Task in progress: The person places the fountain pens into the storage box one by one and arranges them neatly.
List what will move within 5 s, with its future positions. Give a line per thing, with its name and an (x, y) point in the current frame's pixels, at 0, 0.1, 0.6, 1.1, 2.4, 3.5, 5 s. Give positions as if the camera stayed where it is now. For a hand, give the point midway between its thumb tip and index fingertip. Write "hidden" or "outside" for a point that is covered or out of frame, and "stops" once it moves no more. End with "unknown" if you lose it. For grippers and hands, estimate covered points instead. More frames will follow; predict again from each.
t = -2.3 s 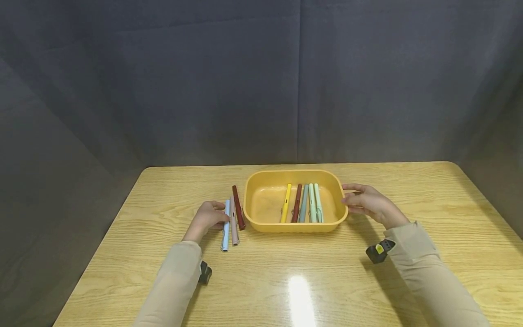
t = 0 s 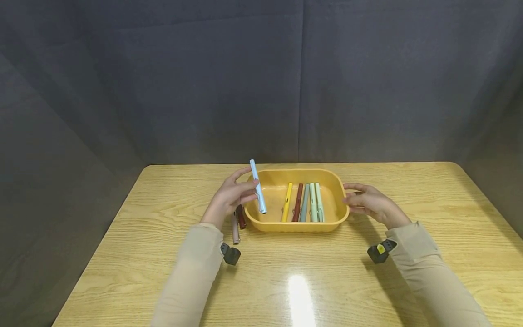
light blue fountain pen: (258, 187) (261, 187) (272, 190) (280, 192) (280, 198) (283, 202) (284, 204)
left hand: (256, 174) (258, 175) (272, 180) (280, 182) (281, 191) (283, 195) (283, 197)

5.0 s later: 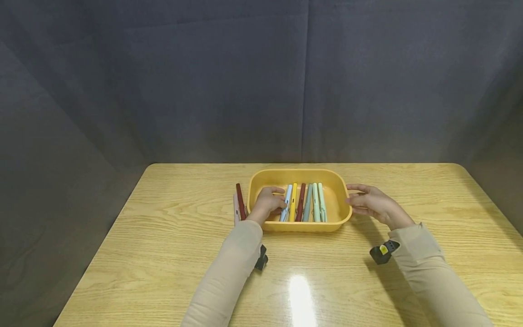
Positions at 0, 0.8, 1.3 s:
left hand: (286, 196) (283, 194) (286, 186)

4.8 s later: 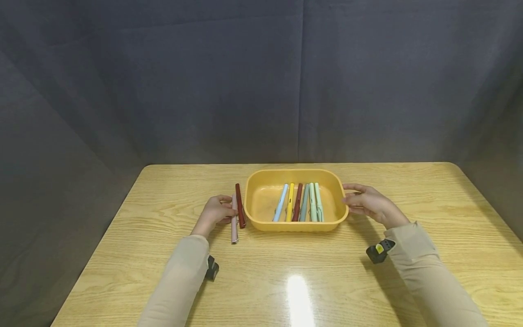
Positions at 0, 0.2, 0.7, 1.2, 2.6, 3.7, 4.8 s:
pale pink fountain pen: (235, 220) (234, 220) (233, 220) (231, 219) (235, 189) (266, 190) (273, 195)
left hand: (237, 203) (237, 204) (237, 204) (234, 201) (235, 176) (266, 176) (274, 181)

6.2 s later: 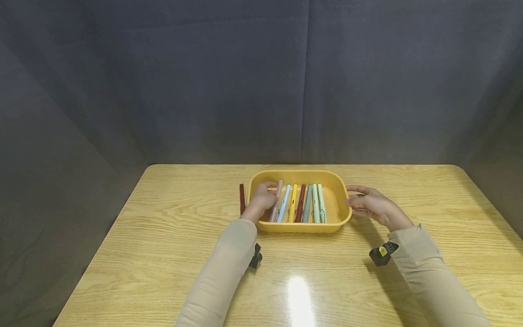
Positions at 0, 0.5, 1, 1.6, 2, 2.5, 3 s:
left hand: (277, 191) (279, 193) (281, 195) (281, 196) (279, 195) (280, 186) (275, 175)

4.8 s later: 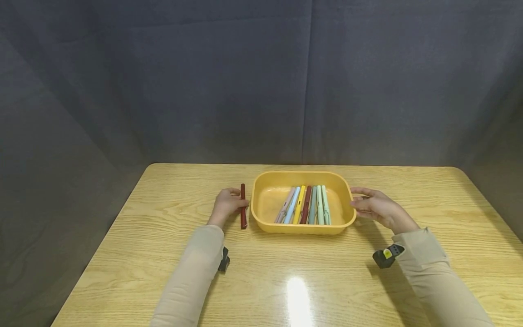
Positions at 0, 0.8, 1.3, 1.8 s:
dark red fountain pen: (243, 206) (242, 205) (237, 191) (237, 175)
left hand: (246, 195) (246, 195) (239, 183) (238, 167)

